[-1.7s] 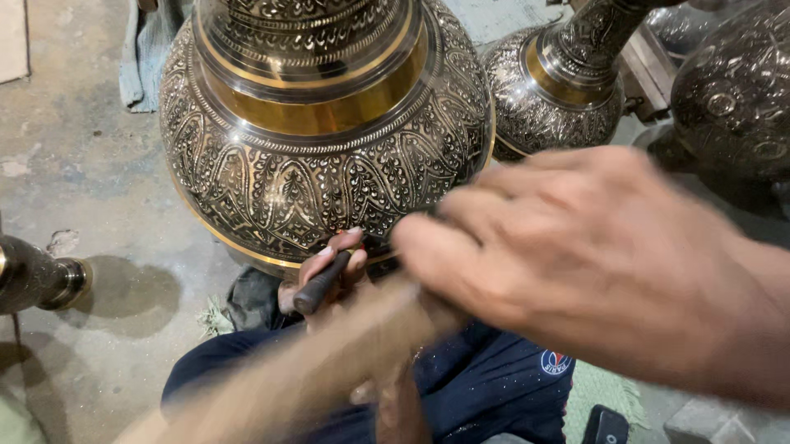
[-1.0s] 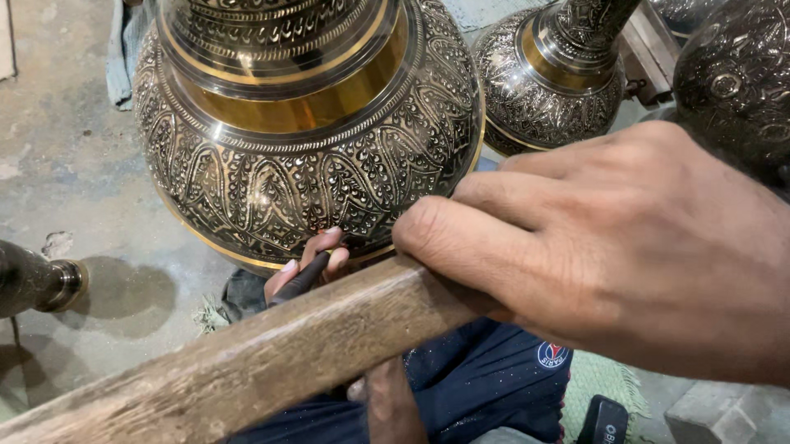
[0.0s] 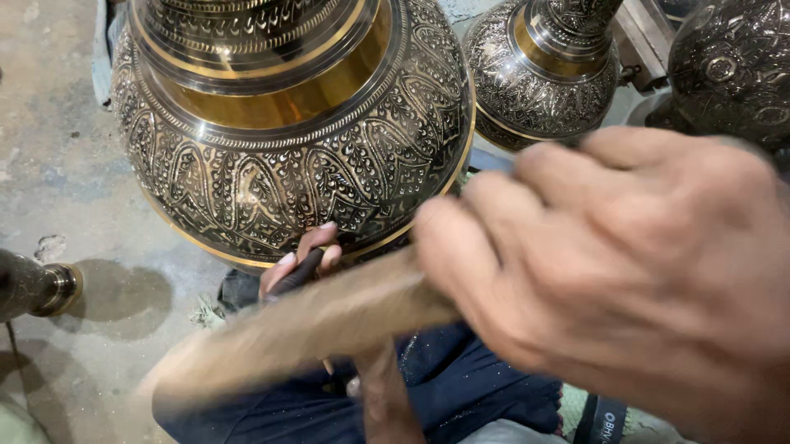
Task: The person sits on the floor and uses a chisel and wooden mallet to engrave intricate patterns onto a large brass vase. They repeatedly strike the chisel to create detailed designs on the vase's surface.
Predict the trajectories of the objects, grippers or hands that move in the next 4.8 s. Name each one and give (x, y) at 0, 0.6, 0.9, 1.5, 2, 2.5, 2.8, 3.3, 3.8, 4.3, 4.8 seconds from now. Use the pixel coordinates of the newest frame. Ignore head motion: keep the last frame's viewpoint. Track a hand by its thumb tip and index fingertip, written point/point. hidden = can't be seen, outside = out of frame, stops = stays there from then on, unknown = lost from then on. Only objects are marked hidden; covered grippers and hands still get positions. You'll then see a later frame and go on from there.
wooden mallet stick: (352, 308) (334, 351) (329, 337) (398, 301) (407, 364) (535, 139) (556, 234) (535, 138) (458, 275) (538, 243) (509, 248)
dark metal chisel: (300, 274) (300, 281) (299, 278) (307, 279) (307, 289) (178, 321) (318, 264) (353, 248) (342, 240) (342, 249) (355, 242)
left hand: (299, 255)/(262, 240) (328, 257)/(286, 265) (325, 257)/(288, 264) (325, 259)/(290, 261) (332, 268)/(300, 266) (227, 291)/(183, 305) (338, 242)/(292, 244) (364, 231)/(331, 240) (355, 234)/(312, 239) (354, 246)/(311, 245) (354, 245)/(314, 238)
right hand: (430, 249)/(444, 214) (501, 267)/(511, 235) (516, 276)/(524, 246) (457, 262)/(486, 226) (464, 242)/(490, 221) (546, 223)/(556, 197) (518, 277)/(531, 269) (597, 239)/(590, 192) (640, 208)/(624, 150) (625, 186)/(660, 153) (596, 218)/(624, 191)

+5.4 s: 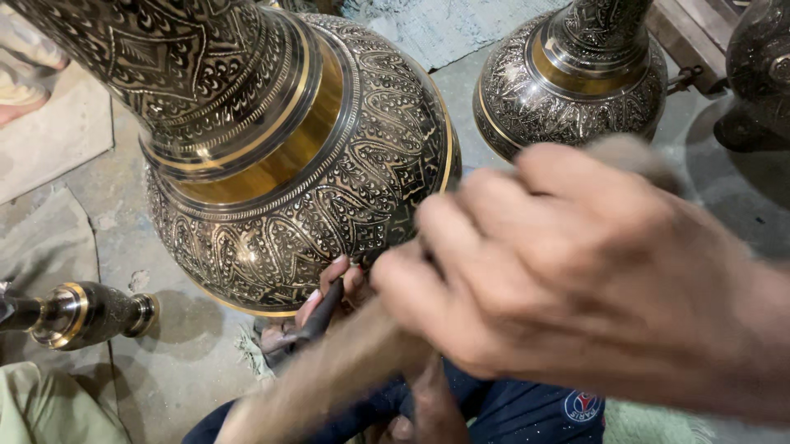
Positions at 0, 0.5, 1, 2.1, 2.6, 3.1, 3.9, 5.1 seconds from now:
wooden mallet stick: (358, 352) (370, 370) (367, 366) (387, 319) (407, 346) (398, 301) (411, 308) (577, 230)
dark metal chisel: (322, 312) (325, 319) (321, 308) (331, 304) (324, 313) (335, 298) (332, 310) (412, 187)
left hand: (336, 303)/(303, 294) (336, 304)/(309, 290) (335, 307)/(311, 287) (350, 297)/(322, 282) (357, 300)/(324, 288) (366, 296)/(328, 286) (359, 307)/(328, 296) (406, 216)/(407, 164)
right hand: (408, 275)/(442, 257) (380, 282)/(412, 256) (446, 288)/(476, 269) (464, 268)/(484, 246) (445, 268)/(475, 247) (468, 247)/(487, 227) (465, 255)/(484, 240) (544, 307)/(556, 295)

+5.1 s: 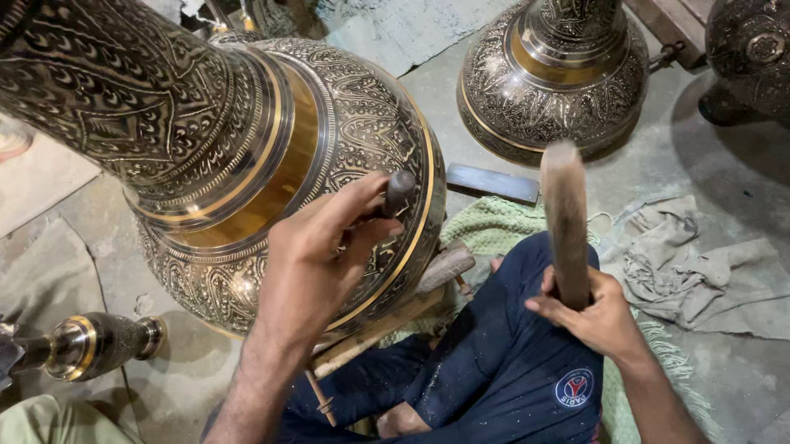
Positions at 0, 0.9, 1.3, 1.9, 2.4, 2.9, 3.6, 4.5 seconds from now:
wooden mallet stick: (565, 224) (478, 202) (465, 188) (533, 185) (464, 215) (484, 220) (480, 223) (484, 235)
dark metal chisel: (393, 197) (400, 217) (398, 219) (412, 221) (411, 231) (437, 229) (403, 231) (393, 249)
left hand: (389, 226)/(386, 175) (382, 238)/(390, 194) (388, 243)/(390, 201) (379, 250)/(399, 207) (379, 253)/(417, 219) (398, 248)/(429, 215) (369, 257)/(388, 220) (381, 261)/(387, 236)
right hand: (536, 303)/(547, 289) (565, 272)/(563, 236) (530, 269)/(530, 233) (536, 275)/(533, 233) (527, 279)/(540, 272) (518, 294)/(526, 275) (530, 289)/(535, 263) (541, 269)/(535, 245)

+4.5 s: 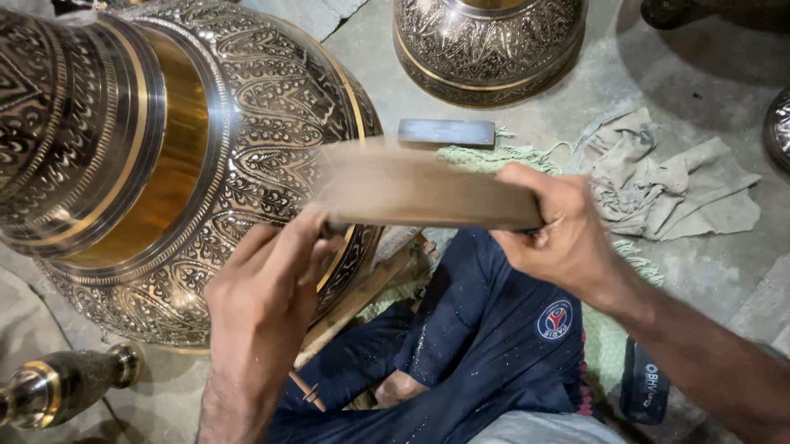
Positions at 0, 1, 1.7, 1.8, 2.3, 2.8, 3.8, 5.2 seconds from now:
wooden mallet stick: (432, 195) (450, 192) (441, 200) (469, 177) (411, 221) (414, 233) (549, 144) (427, 165)
dark metal chisel: (331, 227) (350, 222) (346, 242) (340, 248) hidden hidden (160, 268) (278, 273)
left hand: (321, 241)/(319, 214) (317, 261)/(335, 211) (322, 265)/(328, 225) (316, 271)/(326, 225) (315, 272)/(324, 234) (324, 279)/(330, 231) (204, 289)/(140, 250) (267, 294)/(249, 252)
right hand: (496, 219)/(485, 196) (491, 225)/(481, 196) (488, 218)/(497, 184) (488, 213)/(494, 197) (492, 221)/(486, 208) (494, 221)/(488, 216) (505, 232)/(515, 218) (478, 236)/(495, 218)

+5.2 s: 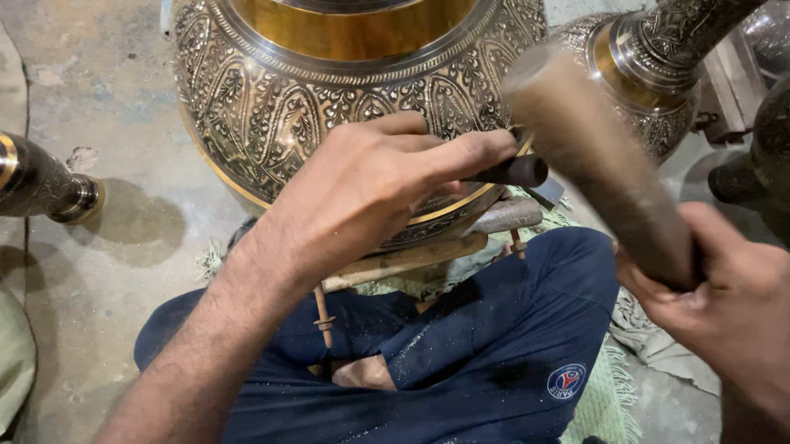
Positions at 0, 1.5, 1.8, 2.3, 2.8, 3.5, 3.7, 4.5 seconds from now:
wooden mallet stick: (607, 173) (567, 192) (695, 257) (569, 217) (610, 189) (570, 212) (572, 213) (562, 233)
dark metal chisel: (506, 171) (497, 203) (500, 211) (480, 201) (469, 190) hidden hidden (430, 221)
left hand: (460, 187)/(501, 133) (463, 199)/(511, 178) (456, 186)/(506, 185) (462, 203)/(497, 187) (453, 223)/(471, 151) (451, 244)/(463, 163) (452, 243)/(462, 169) (423, 233)/(447, 181)
right hand: (616, 255)/(645, 247) (558, 245)/(581, 244) (551, 249)/(574, 252) (555, 252)/(576, 259) (613, 254)/(635, 240) (594, 244)/(619, 238) (600, 243)/(626, 241) (601, 251)/(618, 237)

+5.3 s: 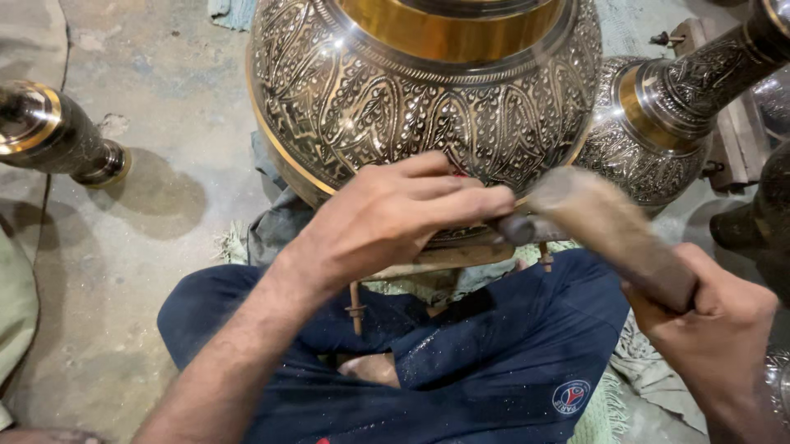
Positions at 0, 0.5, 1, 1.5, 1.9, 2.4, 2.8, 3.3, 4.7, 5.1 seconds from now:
wooden mallet stick: (617, 238) (764, 216) (774, 213) (747, 247) (629, 226) (722, 233) (745, 244) (558, 221) (534, 273) (555, 272)
dark metal chisel: (509, 226) (576, 173) (578, 184) (559, 188) (555, 185) (545, 195) (542, 200) hidden (402, 212) (407, 210)
left hand: (476, 220)/(514, 193) (525, 195)/(584, 147) (536, 201)/(583, 150) (526, 210)/(562, 158) (519, 212)/(558, 158) (485, 195)/(554, 160) (488, 204)/(552, 163) (496, 226)/(528, 188) (397, 223)/(364, 193) (439, 196)/(390, 194)
right hand: (628, 281)/(647, 257) (684, 313)/(672, 265) (644, 288)/(664, 286) (615, 278)/(635, 266) (618, 267)/(644, 250) (602, 266)/(630, 263) (595, 270)/(618, 265) (596, 269)/(615, 270) (704, 310)/(689, 218) (701, 280)/(728, 252)

